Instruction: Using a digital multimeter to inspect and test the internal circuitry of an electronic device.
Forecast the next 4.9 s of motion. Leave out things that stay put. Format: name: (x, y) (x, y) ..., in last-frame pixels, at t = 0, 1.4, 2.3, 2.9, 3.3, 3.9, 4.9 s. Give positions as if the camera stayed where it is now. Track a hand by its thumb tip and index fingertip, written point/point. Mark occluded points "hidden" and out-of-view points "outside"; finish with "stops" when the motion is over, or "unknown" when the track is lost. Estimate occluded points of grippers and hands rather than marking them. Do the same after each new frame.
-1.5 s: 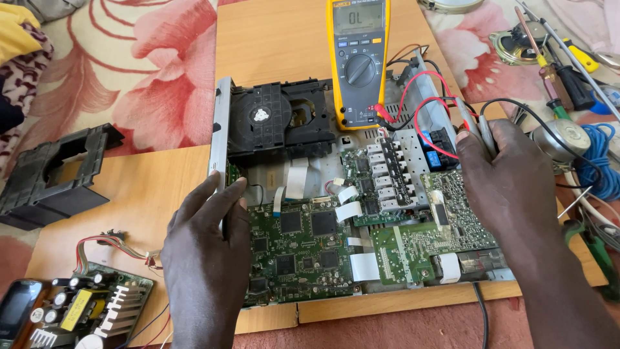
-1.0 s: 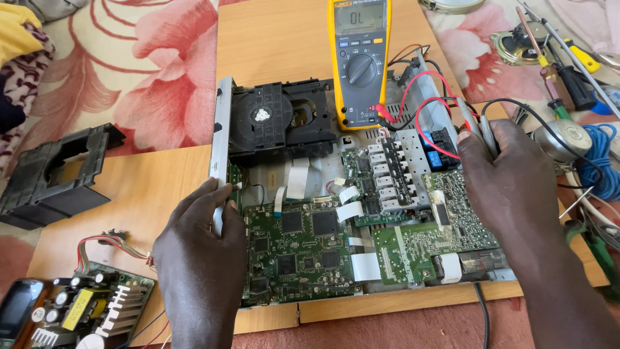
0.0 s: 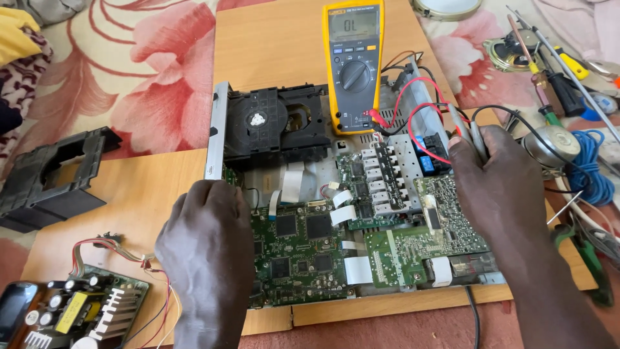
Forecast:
grey multimeter probe with red lead: (458, 123) (279, 197) (222, 196) (246, 203) (252, 200) (272, 200) (274, 219)
grey multimeter probe with black lead: (479, 142) (312, 206) (340, 198) (353, 188) (349, 189) (346, 191) (353, 193)
left hand: (232, 194)/(230, 207) (317, 222)/(336, 203) (263, 212)/(255, 207) (269, 206)/(270, 204) (274, 202)/(277, 202) (291, 207)/(288, 204) (295, 220)/(289, 222)
right hand: (459, 139)/(477, 170) (301, 216)/(276, 193) (344, 188)/(337, 194) (342, 194)/(335, 191) (343, 187)/(340, 188) (345, 193)/(336, 186) (338, 205)/(331, 194)

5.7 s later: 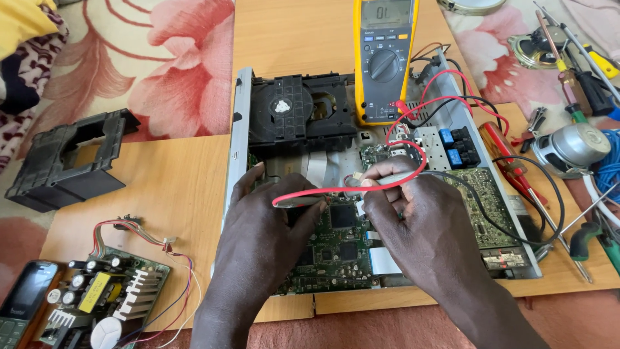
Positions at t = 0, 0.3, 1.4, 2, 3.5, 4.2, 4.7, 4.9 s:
grey multimeter probe with black lead: (385, 180) (383, 182) (373, 185) (372, 185) (357, 171) stops
right hand: (372, 190)/(364, 180) (373, 192)/(366, 182) (354, 200)/(369, 176) (354, 199)/(369, 183) (345, 187)/(353, 176) stops

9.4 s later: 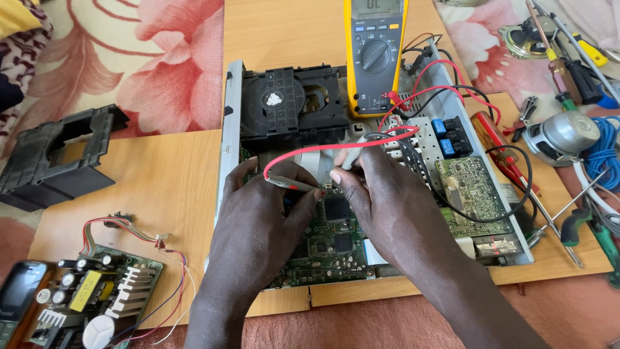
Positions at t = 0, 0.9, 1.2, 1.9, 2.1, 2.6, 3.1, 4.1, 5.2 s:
grey multimeter probe with red lead: (292, 183) (293, 183) (293, 184) (294, 183) (295, 184) (262, 174) (242, 183) (268, 196) (300, 190)
grey multimeter probe with black lead: (350, 159) (349, 159) (349, 160) (350, 160) (350, 160) (362, 152) (361, 153) (331, 178) (359, 159)
left hand: (318, 192)/(317, 192) (319, 192)/(321, 187) (319, 192)/(321, 187) (320, 192)/(322, 187) (320, 193)/(321, 188) (292, 183)/(292, 183) (275, 187)/(274, 190) (270, 191)/(283, 173) (279, 195)/(298, 167)
right hand: (337, 178)/(345, 166) (336, 178)/(344, 165) (336, 179)/(344, 165) (337, 179)/(346, 167) (338, 178)/(346, 168) (343, 169)/(346, 161) (342, 171)/(346, 171) (330, 189)/(316, 173) (348, 163)/(337, 156)

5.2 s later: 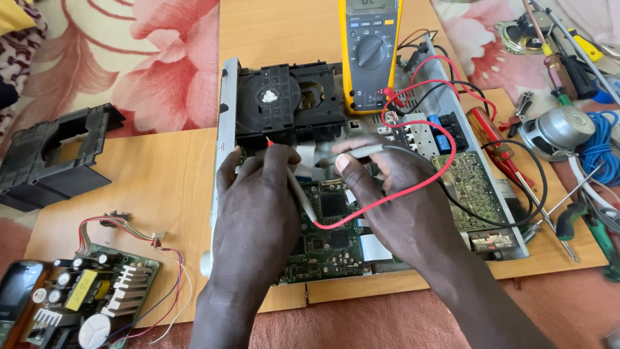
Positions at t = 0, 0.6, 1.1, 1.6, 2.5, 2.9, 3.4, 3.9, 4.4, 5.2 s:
grey multimeter probe with red lead: (295, 186) (299, 186) (315, 185) (308, 178) (301, 179) (304, 180) (309, 179) (307, 177) (299, 175) (288, 169)
grey multimeter probe with black lead: (354, 154) (358, 144) (371, 139) (376, 136) stops
left hand: (275, 192)/(293, 163) (294, 186)/(300, 165) (297, 191)/(315, 162) (295, 183)/(311, 158) (290, 185)/(303, 161) (293, 183)/(304, 161) (297, 183)/(310, 158) (295, 186)/(306, 167) (287, 182)/(298, 161) (275, 172)/(289, 154)
right hand: (343, 158)/(332, 152) (353, 148)/(341, 141) (365, 141)/(354, 135) (369, 137)/(358, 133) stops

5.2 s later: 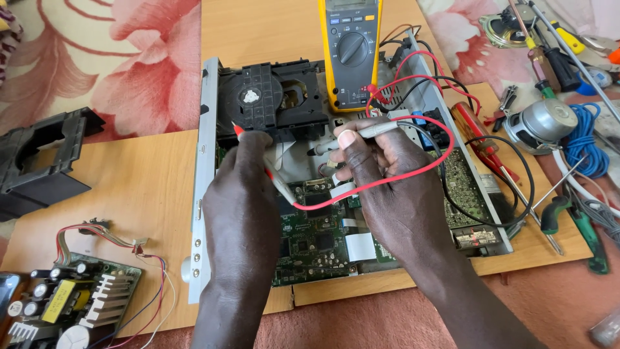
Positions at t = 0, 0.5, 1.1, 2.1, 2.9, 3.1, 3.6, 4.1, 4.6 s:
grey multimeter probe with red lead: (269, 172) (272, 176) (270, 179) (245, 178) (335, 137) (341, 133) (341, 129) stops
grey multimeter probe with black lead: (356, 136) (355, 137) (353, 139) (354, 141) (355, 158) (357, 155) stops
left hand: (256, 175)/(270, 155) (253, 179)/(273, 152) (285, 171)/(270, 156) (240, 185)/(263, 155) (287, 166)/(282, 130) (293, 173)/(276, 148) (278, 169)/(283, 175) (268, 188)/(283, 171) (260, 179)/(272, 162)
right hand: (348, 139)/(338, 133) (347, 139)/(337, 134) (345, 140)/(336, 137) (339, 145)/(336, 157) (317, 168)/(322, 168) (322, 162)/(329, 163) (324, 159)/(330, 166) stops

